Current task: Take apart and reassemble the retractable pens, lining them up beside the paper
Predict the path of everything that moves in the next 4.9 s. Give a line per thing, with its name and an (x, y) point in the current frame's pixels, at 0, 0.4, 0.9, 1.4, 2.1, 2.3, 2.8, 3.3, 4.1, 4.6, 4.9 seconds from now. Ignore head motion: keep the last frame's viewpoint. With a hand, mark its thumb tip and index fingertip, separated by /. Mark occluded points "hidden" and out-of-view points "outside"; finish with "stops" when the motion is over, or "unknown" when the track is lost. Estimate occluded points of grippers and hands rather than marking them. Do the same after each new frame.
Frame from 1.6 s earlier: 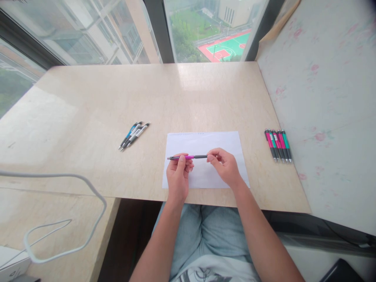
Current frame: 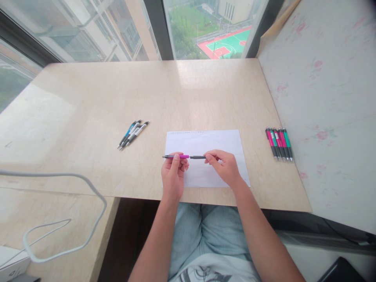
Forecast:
black pen grip section: (199, 157) (201, 155) (211, 152) (197, 151) (227, 139) (224, 142) (228, 142) (225, 140) (223, 143) (219, 143) (219, 143)
thin ink refill: (190, 157) (190, 156) (194, 154) (192, 154) (187, 154) (189, 154) (190, 155) (191, 155) (193, 155) (197, 161) (200, 164)
left hand: (178, 155)/(181, 155) (176, 155)/(180, 155) (174, 153)/(179, 155) (176, 155)/(179, 157) (171, 156)/(175, 156) (171, 155)/(177, 155) (172, 156)/(178, 155) (174, 155)/(179, 155) (175, 155)/(181, 155) (182, 159)/(185, 157) (188, 160)/(189, 159)
right hand: (208, 156)/(205, 160) (211, 156)/(208, 155) (221, 151)/(219, 150) (208, 149)/(205, 150) (232, 144)/(234, 144) (228, 149)/(230, 147) (228, 150)/(230, 146) (229, 149)/(228, 145) (225, 150)/(226, 144) (205, 164)/(203, 161) (205, 169)/(203, 162)

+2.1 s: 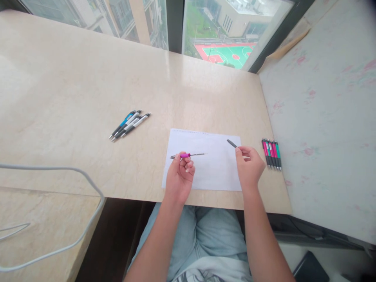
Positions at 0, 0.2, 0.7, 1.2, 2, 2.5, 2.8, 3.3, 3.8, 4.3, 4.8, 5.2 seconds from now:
purple pen barrel: (182, 156) (182, 156) (183, 157) (184, 157) (185, 157) (189, 160) (191, 160) (192, 161) (182, 160) (175, 160) stops
thin ink refill: (197, 154) (198, 155) (200, 156) (200, 156) (202, 156) (207, 162) (210, 166) (209, 166) (206, 164) (199, 161) (209, 166) (217, 151)
small metal spring: hidden hidden hidden hidden hidden hidden hidden (218, 167) (219, 166) (219, 160) (219, 154) (219, 149)
left hand: (179, 154)/(184, 155) (180, 154)/(185, 154) (182, 155)/(187, 155) (183, 155)/(187, 155) (184, 155)/(189, 155) (194, 159)/(194, 158) (199, 161)/(198, 160) (208, 165)/(203, 162) (199, 161)/(194, 159) (191, 159)/(187, 158) (184, 158)/(181, 157) (186, 158)/(182, 158)
right hand: (238, 149)/(237, 150) (231, 154)/(232, 152) (231, 154)/(232, 151) (232, 153)/(230, 150) (228, 154)/(228, 149) (215, 166)/(211, 163) (214, 171)/(211, 164) (219, 170)/(215, 169) (222, 167)/(217, 168) (219, 150)/(218, 147) (219, 175)/(217, 178) (220, 158)/(221, 162)

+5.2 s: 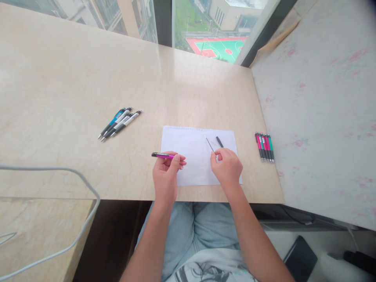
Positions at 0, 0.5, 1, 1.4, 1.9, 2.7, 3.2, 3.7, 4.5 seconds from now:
purple pen barrel: (166, 157) (168, 157) (197, 166) (184, 161) (178, 159) (182, 154) (198, 142) (206, 142) (204, 142)
left hand: (179, 155)/(176, 156) (177, 156)/(178, 156) (201, 166)/(203, 163) (197, 162)/(196, 160) (188, 161)/(188, 159) (190, 161)/(189, 156) (204, 150)/(199, 144) (186, 157)/(185, 160) (204, 149)/(199, 154)
right hand: (214, 154)/(216, 158) (208, 159)/(204, 163) (205, 159)/(200, 155) (208, 158)/(205, 153) (209, 147)/(206, 145) (232, 154)/(228, 150) (234, 156)/(229, 153) (235, 155)/(230, 153) (230, 154)/(227, 153)

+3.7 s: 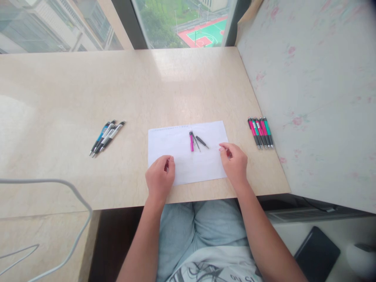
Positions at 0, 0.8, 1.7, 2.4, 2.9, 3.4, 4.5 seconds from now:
purple pen barrel: (192, 141) (190, 141) (189, 140) (187, 144) (187, 144) (188, 139) (172, 154)
left hand: (171, 160)/(172, 163) (190, 149)/(187, 154) (191, 146)/(187, 151) (181, 151)/(177, 158) (180, 155)/(178, 158) (185, 144)/(184, 141) (174, 156)/(175, 153)
right hand: (224, 149)/(219, 147) (219, 148)/(217, 148) (207, 146)/(210, 148) (223, 149)/(223, 156) (224, 152)/(224, 159) (216, 150)/(215, 145) (196, 144)/(194, 145)

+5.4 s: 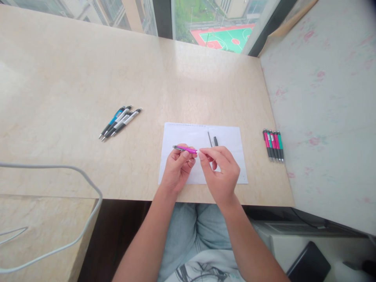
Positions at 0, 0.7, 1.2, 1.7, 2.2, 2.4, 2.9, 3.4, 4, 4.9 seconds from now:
small white pen clicker piece: (199, 151) hidden hidden hidden (204, 153) (202, 158) (202, 155) (200, 152) hidden hidden
left hand: (189, 152)/(187, 148) (180, 148)/(179, 146) (199, 155)/(195, 147) (192, 149)/(189, 144) stops
right hand: (204, 155)/(200, 153) (221, 155)/(217, 154) (209, 148)/(199, 146) (207, 151)/(206, 147) (209, 154)/(203, 151) (206, 157)/(208, 146) (206, 158)/(201, 154) (203, 156)/(199, 155) (216, 154)/(216, 153) (213, 162)/(212, 162)

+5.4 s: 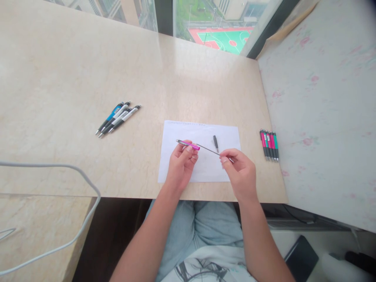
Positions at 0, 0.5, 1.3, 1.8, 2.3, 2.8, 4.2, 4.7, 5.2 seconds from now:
thin ink refill: (213, 152) (221, 155) (208, 152) (206, 150) stops
right hand: (222, 158)/(220, 157) (237, 159)/(235, 158) (217, 159)/(214, 156) (209, 151)/(209, 152) (215, 153)/(212, 147) (215, 144)/(212, 144) (225, 149)/(222, 148) (226, 151)/(226, 150) (223, 153)/(223, 151)

